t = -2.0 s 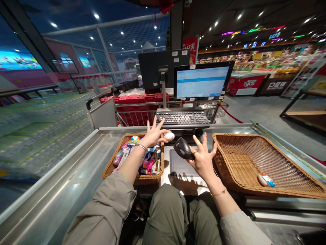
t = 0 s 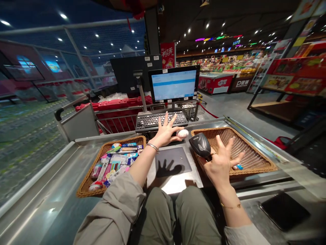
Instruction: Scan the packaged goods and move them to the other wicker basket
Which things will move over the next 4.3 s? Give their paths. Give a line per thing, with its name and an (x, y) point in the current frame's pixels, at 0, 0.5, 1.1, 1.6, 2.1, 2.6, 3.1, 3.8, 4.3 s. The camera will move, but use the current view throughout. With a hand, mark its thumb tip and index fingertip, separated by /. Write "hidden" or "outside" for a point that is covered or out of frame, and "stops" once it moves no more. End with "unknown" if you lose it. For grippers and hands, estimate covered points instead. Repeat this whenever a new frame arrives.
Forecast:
black handheld barcode scanner: (201, 145) (213, 146) (224, 143) (191, 140) (166, 146) (160, 154) stops
egg-shaped candy: (183, 133) (200, 135) (208, 157) stops
left hand: (181, 140)/(183, 128) (195, 140)/(200, 129) (189, 134)/(190, 120) (147, 142)/(146, 128) (137, 158)/(135, 145) (140, 165)/(135, 157) (139, 167)/(136, 166) (125, 163)/(126, 163) (122, 155)/(122, 154)
right hand: (209, 157)/(205, 148) (219, 156)/(217, 150) (219, 150)/(224, 150) (194, 150)/(193, 146) (171, 154)/(170, 149) (165, 160)/(163, 154) (165, 163)/(162, 155) stops

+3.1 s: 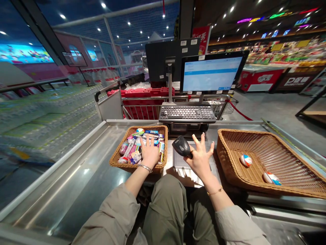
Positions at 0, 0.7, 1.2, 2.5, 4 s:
black handheld barcode scanner: (182, 147) (182, 147) (182, 147) (190, 144) (189, 144)
long pink candy stick: hidden hidden (147, 137) (171, 128) (181, 127)
left hand: (159, 152)/(157, 152) (149, 146)/(149, 146) (148, 139)/(147, 138) (165, 130)/(164, 131) (173, 128)/(172, 135)
right hand: (187, 154)/(185, 147) (187, 155)/(185, 148) (187, 155)/(185, 148) (195, 153)/(193, 147) (195, 153)/(193, 146)

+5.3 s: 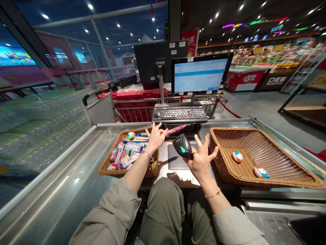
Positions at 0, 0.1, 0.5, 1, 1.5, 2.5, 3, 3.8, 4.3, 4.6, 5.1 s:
black handheld barcode scanner: (183, 146) (183, 146) (184, 146) (191, 144) (207, 143) (254, 147) (235, 141) (195, 139) (176, 139) (166, 141) (163, 141)
long pink candy stick: (176, 129) (176, 129) (177, 129) (182, 128) (197, 127) (232, 129) (235, 143) (242, 168) stops
left hand: (168, 129)/(168, 138) (168, 129)/(168, 138) (168, 129)/(168, 136) (174, 128)/(173, 136) (189, 127)/(187, 133) (231, 126)/(226, 126) (212, 125)/(207, 120) (159, 131)/(156, 123) (151, 141)/(147, 132) (151, 148)/(149, 135) (146, 144)/(144, 134)
right hand: (191, 155)/(188, 150) (191, 155)/(188, 150) (191, 155)/(188, 149) (197, 153)/(196, 145) (213, 153)/(212, 146) (248, 154)/(252, 155) (231, 147)/(237, 147) (201, 149)/(200, 142) (181, 147)/(180, 142) (171, 148)/(170, 143) (167, 146)/(167, 144)

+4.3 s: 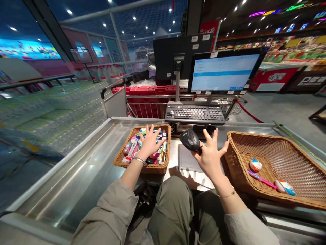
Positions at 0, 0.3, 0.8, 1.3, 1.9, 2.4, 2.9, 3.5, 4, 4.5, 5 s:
black handheld barcode scanner: (191, 140) (180, 141) (177, 140) (176, 139) (176, 139) (180, 137) (190, 136) (198, 137) (201, 138) stops
brown and gold candy stick pack: (154, 136) (154, 136) (154, 136) (154, 136) (156, 136) (158, 136) (171, 124) (183, 124) (186, 124) stops
left hand: (164, 139)/(160, 129) (163, 145)/(162, 133) (159, 141)/(157, 130) (154, 135)/(152, 130) (156, 135)/(152, 135) (155, 134)/(153, 133) (166, 126)/(164, 125) (179, 127)/(175, 125) (181, 127)/(179, 124) stops
right hand: (195, 148)/(195, 143) (185, 148)/(184, 144) (180, 146)/(180, 143) (179, 144)/(179, 142) (179, 144)/(179, 141) (183, 144)/(183, 141) (193, 144)/(193, 141) (202, 145)/(201, 142) (204, 145)/(204, 143) stops

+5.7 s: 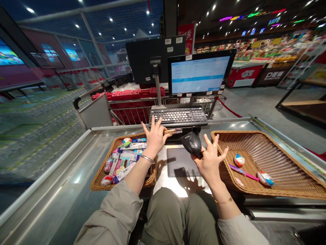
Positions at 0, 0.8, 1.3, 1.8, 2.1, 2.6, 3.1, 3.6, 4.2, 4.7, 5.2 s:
black handheld barcode scanner: (192, 144) (215, 146) (230, 148) (246, 152) (253, 152) (225, 146) (199, 140) (183, 141) (174, 143) (174, 145) (177, 146)
brown and gold candy stick pack: (173, 131) (189, 131) (204, 133) (219, 136) (229, 138) (230, 144) (232, 151) (233, 158) stops
left hand: (169, 135)/(166, 132) (182, 133)/(181, 132) (199, 135)/(195, 132) (214, 137)/(210, 134) (228, 137)/(227, 128) (200, 134)/(194, 121) (171, 140)/(167, 127) unknown
right hand: (196, 153)/(195, 148) (218, 157)/(217, 151) (228, 158)/(231, 156) (241, 160)/(244, 162) (247, 159)/(249, 162) (226, 156)/(228, 152) (201, 150)/(203, 145) (184, 149)/(186, 144) (176, 151)/(178, 147) (177, 153)/(178, 149) (179, 153)/(180, 151)

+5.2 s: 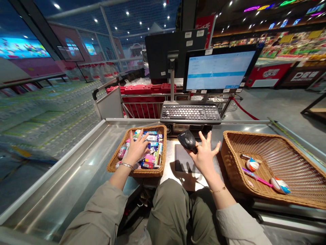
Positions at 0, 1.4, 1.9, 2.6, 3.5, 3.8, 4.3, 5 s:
silver-white candy stick pack: hidden (155, 139) (148, 146) (148, 145) (148, 145) (148, 146) (147, 147) (152, 136)
left hand: (148, 149)/(150, 145) (158, 125)/(153, 131) (144, 133)/(139, 136) (141, 143)/(144, 131) (143, 143)/(144, 138) (141, 141)/(146, 138) (140, 142)/(142, 141) (142, 131)/(144, 131)

